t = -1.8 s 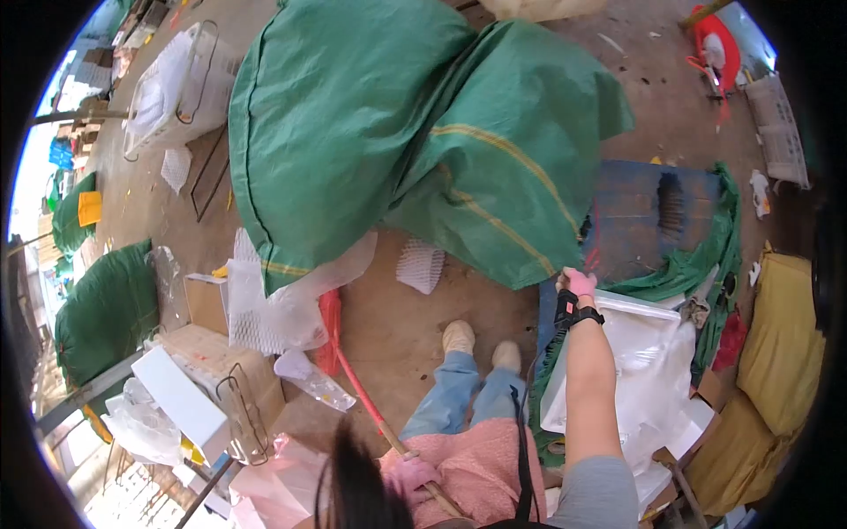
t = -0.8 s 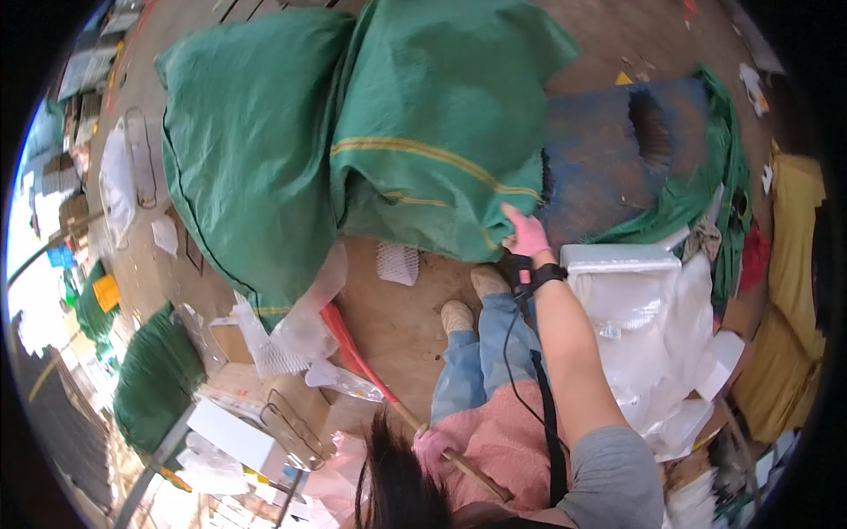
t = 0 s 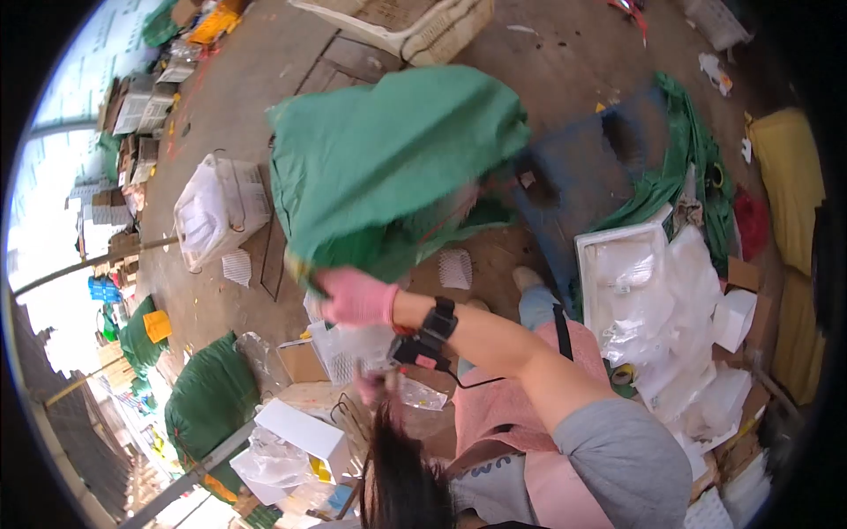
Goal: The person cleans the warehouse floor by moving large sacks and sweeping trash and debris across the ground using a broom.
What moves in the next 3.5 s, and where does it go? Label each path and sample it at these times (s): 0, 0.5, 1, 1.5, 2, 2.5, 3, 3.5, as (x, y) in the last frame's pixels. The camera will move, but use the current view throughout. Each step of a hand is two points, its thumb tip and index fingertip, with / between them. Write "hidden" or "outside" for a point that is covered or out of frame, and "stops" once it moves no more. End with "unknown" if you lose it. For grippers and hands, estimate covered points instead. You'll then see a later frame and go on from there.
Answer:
red broom with wooden handle: hidden hidden hidden (373, 416) (450, 360) (491, 384) (533, 321) (557, 315)
large green sack with yellow stripes: (390, 165) (392, 373) (351, 320) hidden hidden hidden hidden hidden
large clear plastic bag: (377, 315) (377, 315) (377, 315) (377, 315) (377, 315) (383, 408) (365, 379) (273, 270)
left hand: (393, 371)/(364, 362) (301, 408)/(286, 390) (296, 414)/(279, 393) (327, 404)/(324, 398) (453, 360)/(438, 371) (621, 368)/(613, 362) (669, 384)/(681, 363) (464, 477)/(457, 475)
right hand: (316, 306)/(319, 294) (342, 461)/(325, 420) (354, 263)/(361, 256) unknown

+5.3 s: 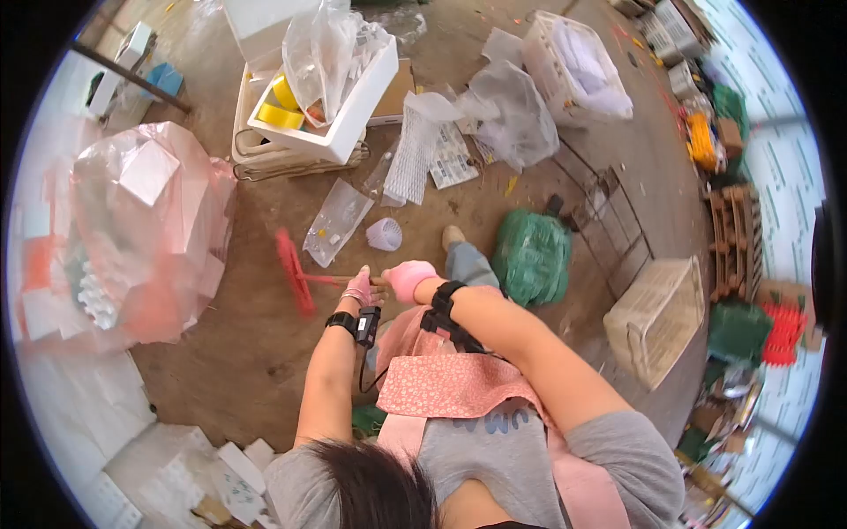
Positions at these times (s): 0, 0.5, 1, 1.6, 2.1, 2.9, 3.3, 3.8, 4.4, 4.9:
red broom with wooden handle: (337, 280) (472, 174) (409, 303) (473, 160) (499, 40) (542, 143) (515, 78) (563, 167) (559, 170) (555, 210)
large clear plastic bag: (513, 116) (513, 116) (513, 116) (513, 116) (506, 83) (522, 86) (514, 88) stops
small white foam net sleeve: (384, 234) (384, 234) (384, 234) (457, 167) (460, 29) hidden hidden hidden hidden hidden
white foam net sheet: (417, 145) (439, 140) (445, 138) (445, 138) (450, 26) (481, 21) (513, 24) (538, 45) stops
small clear plastic packet: (336, 222) (336, 222) (336, 222) (336, 222) (336, 222) (544, 97) (528, 87) (509, 77) (509, 77) hidden
left hand: (366, 265)/(378, 279) (530, 172)/(532, 175) (454, 276)/(459, 275) (488, 150)/(496, 152) (534, 57)/(540, 60) (564, 207)/(562, 206) (509, 113)/(509, 120) (548, 209)/(547, 210) (550, 234)/(546, 237) (534, 266)/(535, 268)
right hand: (404, 290)/(398, 284) (597, 173)/(581, 158) (509, 270)/(504, 262) (532, 117)/(531, 120) (581, 63)/(574, 56) (603, 199)/(606, 203) (543, 111)/(544, 118) (612, 275)/(611, 276) (575, 275)/(569, 274) (591, 265)/(590, 263)

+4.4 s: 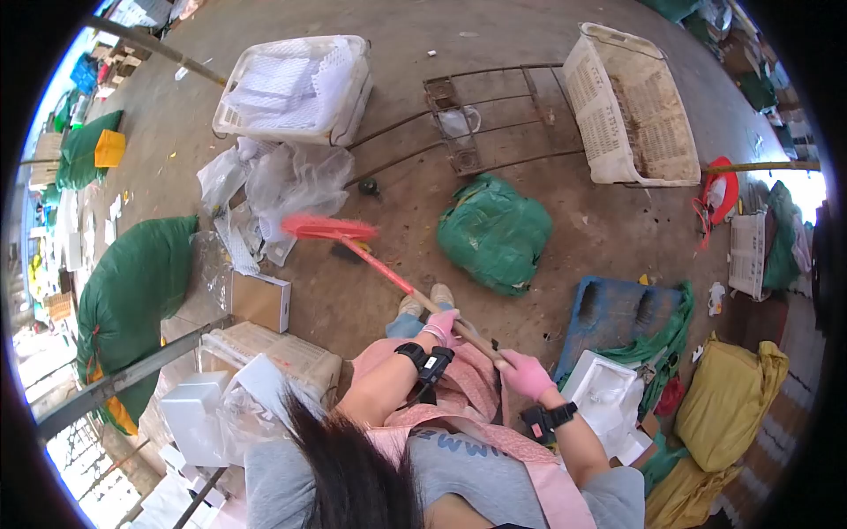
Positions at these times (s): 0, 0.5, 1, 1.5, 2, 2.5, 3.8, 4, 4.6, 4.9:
red broom with wooden handle: (390, 275) (433, 305) (384, 319) (564, 378) (537, 385) (548, 326) (679, 222) (679, 252) (680, 232) (687, 274)
small yellow card: hidden hidden hidden hidden hidden hidden (662, 281) (662, 281) (675, 213) (683, 274)
left hand: (458, 309)/(460, 311) (483, 335)/(486, 330) (376, 286)/(376, 290) (526, 410)/(536, 413) (505, 435)/(502, 439) (530, 379)/(527, 377) (652, 264)/(645, 264) (663, 280)/(659, 281) (674, 263)/(670, 261) (686, 295)/(682, 293)
right hand: (501, 364)/(502, 351) (500, 356)/(500, 344) (502, 423)/(501, 406) (537, 519)/(537, 509) (518, 482)/(522, 478) (523, 435)/(528, 429) (655, 277)/(657, 274) (657, 331)/(656, 327) (679, 300)/(670, 299) (706, 302)/(697, 305)

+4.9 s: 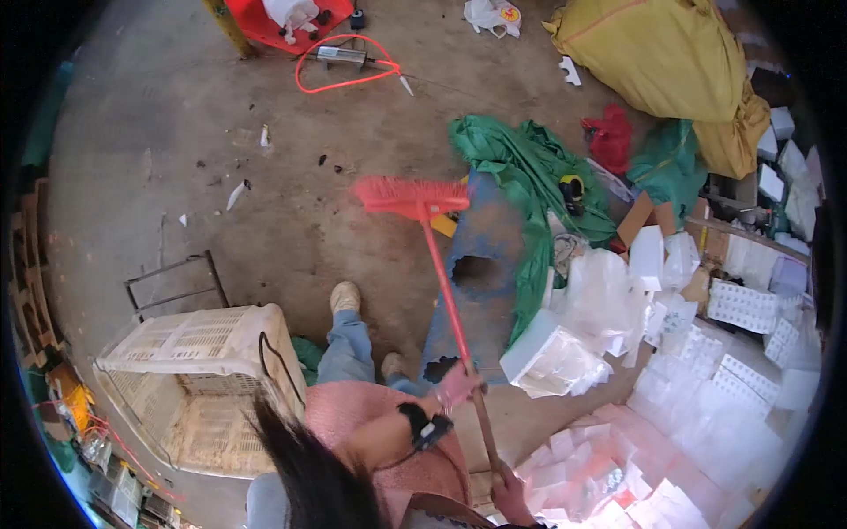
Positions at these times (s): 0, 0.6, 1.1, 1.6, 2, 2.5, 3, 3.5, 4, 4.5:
red broom with wooden handle: (447, 294) (308, 288) (387, 213) (337, 140) (278, 104) (324, 104) (594, 99) (656, 129) (646, 113) (528, 86)
red plastic bag: (609, 139) (609, 139) (609, 139) (609, 139) (609, 139) (609, 139) (609, 139) (609, 139) (609, 133) (481, 98)
white plastic bag with red and yellow logo: (492, 16) (492, 16) (492, 16) (492, 16) (492, 16) (492, 16) (492, 16) (492, 16) (492, 16) outside
small yellow card: (443, 225) (276, 166) (349, 140) (279, 80) (231, 76) (282, 50) (601, 73) (646, 126) (648, 136) (542, 72)
notched white foam piece: (569, 70) (569, 70) (569, 70) (569, 70) (569, 70) (569, 70) (569, 70) (569, 70) (569, 70) outside
left hand: (482, 375)/(477, 372) (397, 337)/(396, 339) (436, 248)/(441, 253) (374, 164)/(380, 169) (333, 131)/(336, 136) (365, 140)/(365, 151) (591, 89)/(589, 106) (438, 46)/(441, 51) (451, 61)/(454, 69) (509, 98)/(504, 114)
right hand: (495, 475)/(494, 462) (493, 413)/(489, 401) (528, 298)/(533, 293) (547, 223)/(542, 215) (385, 135)/(384, 134) (562, 204)/(559, 206) (612, 195)/(611, 212) (647, 171)/(639, 178) (632, 130)/(630, 140) (602, 196)/(599, 211)

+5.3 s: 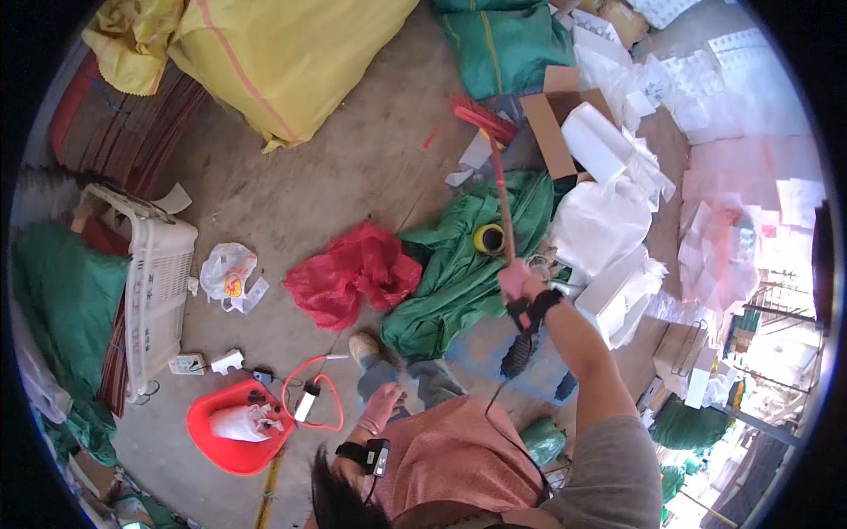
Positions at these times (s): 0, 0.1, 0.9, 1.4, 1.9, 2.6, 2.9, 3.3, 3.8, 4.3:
red broom with wooden handle: (500, 179) (479, 208) (484, 221) (432, 312) (340, 372) (349, 398) (356, 404) (353, 397) (337, 364) (424, 287)
crumpled frayed green sack: (463, 264) (463, 264) (463, 264) (463, 264) (463, 264) (465, 276) (499, 279) (475, 272) (484, 284) (484, 284)
translucent white plastic bag: (476, 152) (461, 168) (341, 272) (330, 276) (338, 264) stops
small yellow card: (484, 134) (477, 156) (412, 168) (385, 249) (338, 251) (329, 293) (329, 299) (333, 296) (314, 233) hidden
yellow tape roll: (490, 239) (490, 239) (490, 239) (490, 239) (490, 239) (488, 241) (539, 265) (508, 264) hidden hidden
left hand: (401, 387)/(406, 387) (395, 393)/(402, 397) (486, 329)/(491, 332) (434, 359)/(441, 362) (360, 369)/(359, 379) (363, 402)/(364, 415) (369, 408)/(370, 420) (372, 405)/(371, 419) (371, 371)/(377, 385) (448, 303)/(441, 307)
right hand: (500, 287)/(509, 287) (484, 320)/(492, 319) (545, 363)/(553, 365) (506, 456)/(516, 441) (491, 392)/(483, 380) (476, 340)/(463, 330) (598, 375)/(602, 366) (464, 304)/(459, 294) (503, 363)/(499, 351) (494, 409)/(492, 422)

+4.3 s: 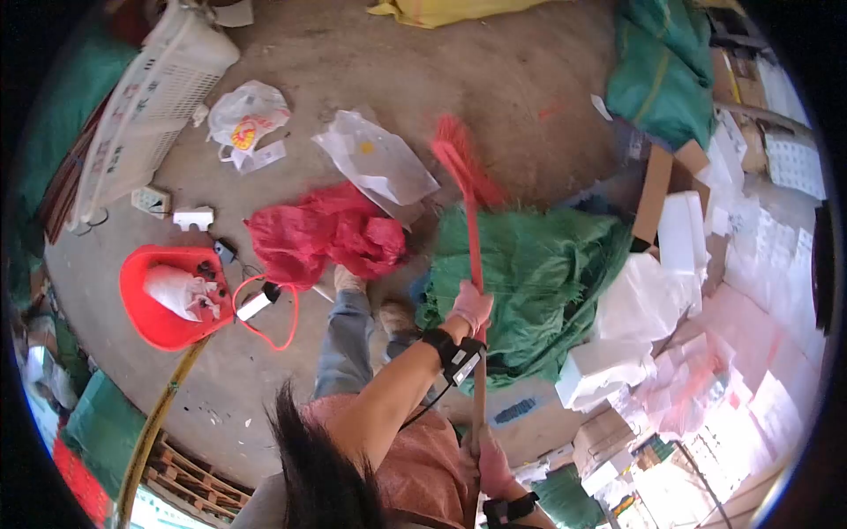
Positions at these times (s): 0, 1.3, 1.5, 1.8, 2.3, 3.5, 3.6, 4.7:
red broom with wooden handle: (475, 264) (359, 253) (308, 121) (272, 17) (382, 273) (393, 306) (413, 307) (322, 462)
red plastic bag: (327, 235) (327, 235) (327, 235) (327, 235) (327, 235) (339, 295) (336, 307) (308, 461)
white plastic bag with red and yellow logo: (247, 119) (255, 233) (199, 170) (199, 170) (260, 264) (308, 268) (381, 178) (381, 178)
translucent white plastic bag: (377, 161) (377, 161) (377, 161) (377, 161) (377, 161) (377, 161) (377, 161) (307, 407)
small yellow card: hidden (254, 32) (254, 32) (254, 32) hidden (363, 154) (351, 151) (351, 151)
white square sheet: (233, 13) hidden hidden hidden (191, 174) (198, 217) stops
left hand: (488, 297)/(476, 294) (389, 288)/(379, 293) (370, 221)/(366, 219) (277, 231)/(286, 216) (434, 317)/(438, 316) (460, 329)/(461, 333) (493, 352)/(483, 347) (349, 443)/(352, 445)
right hand: (478, 438)/(466, 447) (475, 446)/(482, 432) (406, 322)/(407, 315) (348, 114)/(359, 99) (515, 438)/(519, 421) (565, 431)/(569, 407) (582, 432)/(585, 411) (414, 490)/(410, 475)

